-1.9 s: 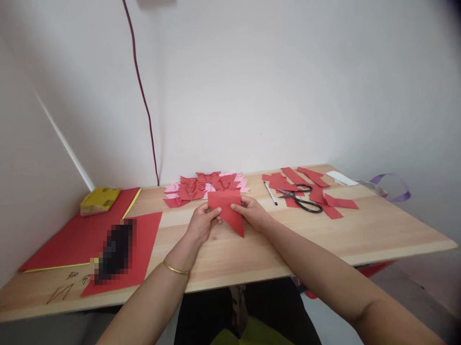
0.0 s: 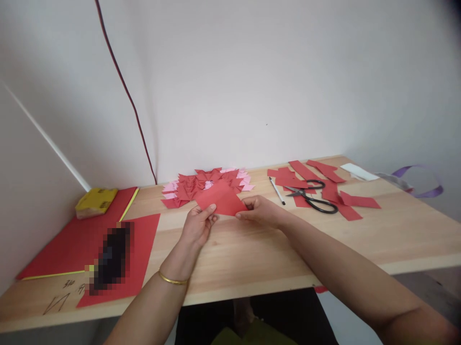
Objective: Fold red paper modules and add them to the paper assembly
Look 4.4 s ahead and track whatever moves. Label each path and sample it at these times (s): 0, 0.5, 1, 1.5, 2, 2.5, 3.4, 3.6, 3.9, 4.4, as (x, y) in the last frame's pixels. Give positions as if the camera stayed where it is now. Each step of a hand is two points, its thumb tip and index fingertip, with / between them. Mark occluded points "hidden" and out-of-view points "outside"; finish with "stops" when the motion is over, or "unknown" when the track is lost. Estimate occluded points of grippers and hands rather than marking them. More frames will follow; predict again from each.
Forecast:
folded red paper sheet: (223, 199) (222, 200) (229, 207) (234, 209) (232, 209) (233, 209) (230, 227) (232, 229) (233, 228) (229, 242)
left hand: (218, 206)/(213, 207) (215, 206)/(211, 207) (224, 211)/(222, 206) (224, 212)/(223, 210) (220, 210)/(220, 210) (224, 212)/(223, 209) (242, 259)/(243, 241) (253, 282)/(247, 244) (232, 268)/(229, 244) (210, 251)/(219, 249)
right hand: (238, 216)/(239, 217) (241, 217)/(246, 222) (235, 207)/(232, 208) (237, 207)/(231, 202) (240, 211)/(234, 208) (239, 206)/(233, 201) (238, 226)/(245, 223) (237, 226)/(243, 225) (236, 220)/(246, 220) (241, 240)/(237, 242)

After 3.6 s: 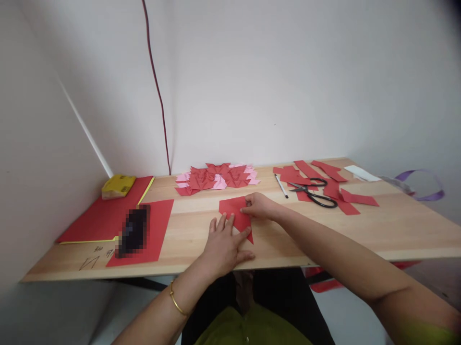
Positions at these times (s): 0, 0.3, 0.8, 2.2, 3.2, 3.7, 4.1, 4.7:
folded red paper sheet: (238, 214) (239, 212) (235, 224) stops
left hand: (254, 257)/(250, 228) (237, 243)/(235, 225) (218, 230)/(226, 229) (221, 236)/(218, 242) (223, 239)/(237, 230) (227, 245)/(237, 236) (219, 251)/(232, 240) (217, 254)/(229, 242)
right hand: (243, 212)/(248, 211) (243, 206)/(251, 206) (246, 222)/(242, 224) (245, 224)/(250, 224) (244, 226)/(252, 225) (245, 226)/(248, 221) (247, 225)/(248, 223) (247, 246)/(241, 240)

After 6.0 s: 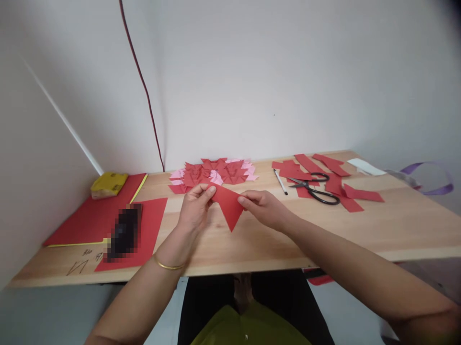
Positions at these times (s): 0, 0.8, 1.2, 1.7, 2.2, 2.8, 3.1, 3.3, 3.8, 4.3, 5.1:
folded red paper sheet: (229, 205) (232, 209) (234, 211) (237, 213) (237, 215) (237, 211) (235, 205) (229, 204) (233, 208) (238, 205) (238, 208)
left hand: (217, 189)/(216, 190) (214, 188)/(216, 186) (221, 195)/(220, 196) (221, 196)/(224, 197) (224, 196)/(223, 199) (222, 193)/(219, 198) (225, 195)/(225, 194) (224, 194)/(223, 192) (223, 194)/(221, 194) (224, 195)/(222, 195) (232, 205)/(236, 206)
right hand: (239, 198)/(241, 208) (237, 201)/(243, 208) (238, 202)/(243, 209) (239, 203)/(244, 210) (239, 205)/(245, 210) (241, 201)/(244, 211) (240, 196)/(239, 204) (239, 201)/(242, 204) (239, 204)/(247, 206) (243, 195)/(245, 197) (238, 203)/(240, 205)

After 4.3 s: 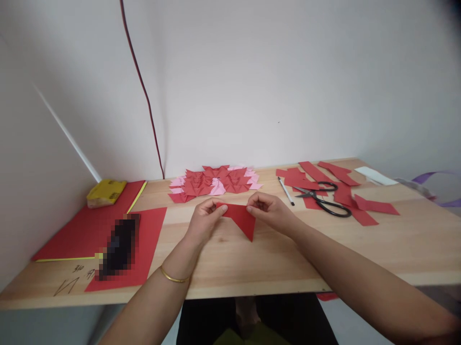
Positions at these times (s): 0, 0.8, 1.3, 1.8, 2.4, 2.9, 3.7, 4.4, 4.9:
folded red paper sheet: (243, 218) (243, 221) (249, 221) (252, 214) (241, 225) (244, 243) (234, 231) (234, 220) (225, 228)
left hand: (228, 208)/(225, 207) (237, 218)/(241, 220) (224, 217)/(226, 221) (218, 206)/(220, 203) (224, 206)/(222, 208) (231, 215)/(229, 218) (223, 208)/(220, 211) (219, 203)/(217, 206) (190, 190)/(199, 193)
right hand: (248, 208)/(251, 209) (243, 217)/(245, 219) (248, 211)/(252, 214) (253, 202)/(257, 205) (247, 214)/(251, 215) (237, 222)/(242, 228) (239, 217)/(242, 221) (243, 211)/(245, 216) (241, 233)/(235, 234)

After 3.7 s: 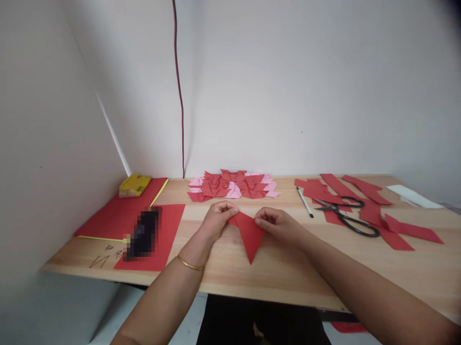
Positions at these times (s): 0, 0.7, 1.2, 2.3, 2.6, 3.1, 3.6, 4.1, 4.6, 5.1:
folded red paper sheet: (249, 233) (250, 223) (241, 229) (239, 233) (239, 232) (237, 238) (232, 236) (231, 242) stops
black-handled scissors: (346, 214) (346, 214) (346, 214) (365, 228) (371, 233) (280, 231) (261, 237) (255, 241) (253, 244) (249, 246)
left hand: (240, 210)/(237, 212) (237, 204)/(234, 207) (212, 189)/(219, 193) (234, 242)/(237, 236) (232, 244)/(231, 237) (232, 248)/(226, 244) (233, 236)/(246, 230) (231, 242)/(245, 241) stops
right hand: (256, 221)/(258, 225) (260, 215)/(261, 220) (257, 236)/(250, 237) unknown

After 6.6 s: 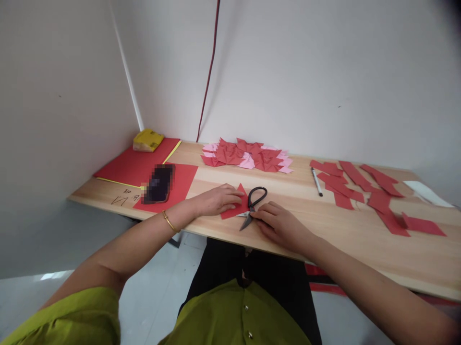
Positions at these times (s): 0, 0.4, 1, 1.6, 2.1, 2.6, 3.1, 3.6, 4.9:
folded red paper sheet: (237, 204) (236, 204) (236, 205) (239, 204) (245, 205) (240, 201) (239, 206) (232, 223) (263, 176)
black-handled scissors: (254, 208) (247, 210) (252, 221) (335, 208) (349, 215) (349, 215) (341, 212) (363, 201) (380, 194)
red paper offcut strip: hidden hidden hidden hidden (267, 189) (307, 185) (337, 181) stops
left hand: (236, 207)/(245, 206) (236, 207)/(247, 206) (235, 207)/(245, 202) (236, 199)/(241, 199) (260, 193)/(257, 198) (233, 204)/(242, 194) (234, 227)/(243, 203) (223, 249)/(238, 220) (253, 163)/(247, 170)
right hand: (259, 222)/(248, 216) (252, 226)/(243, 219) (260, 235)/(247, 228) (337, 221)/(329, 211) (272, 189)/(268, 188) unknown

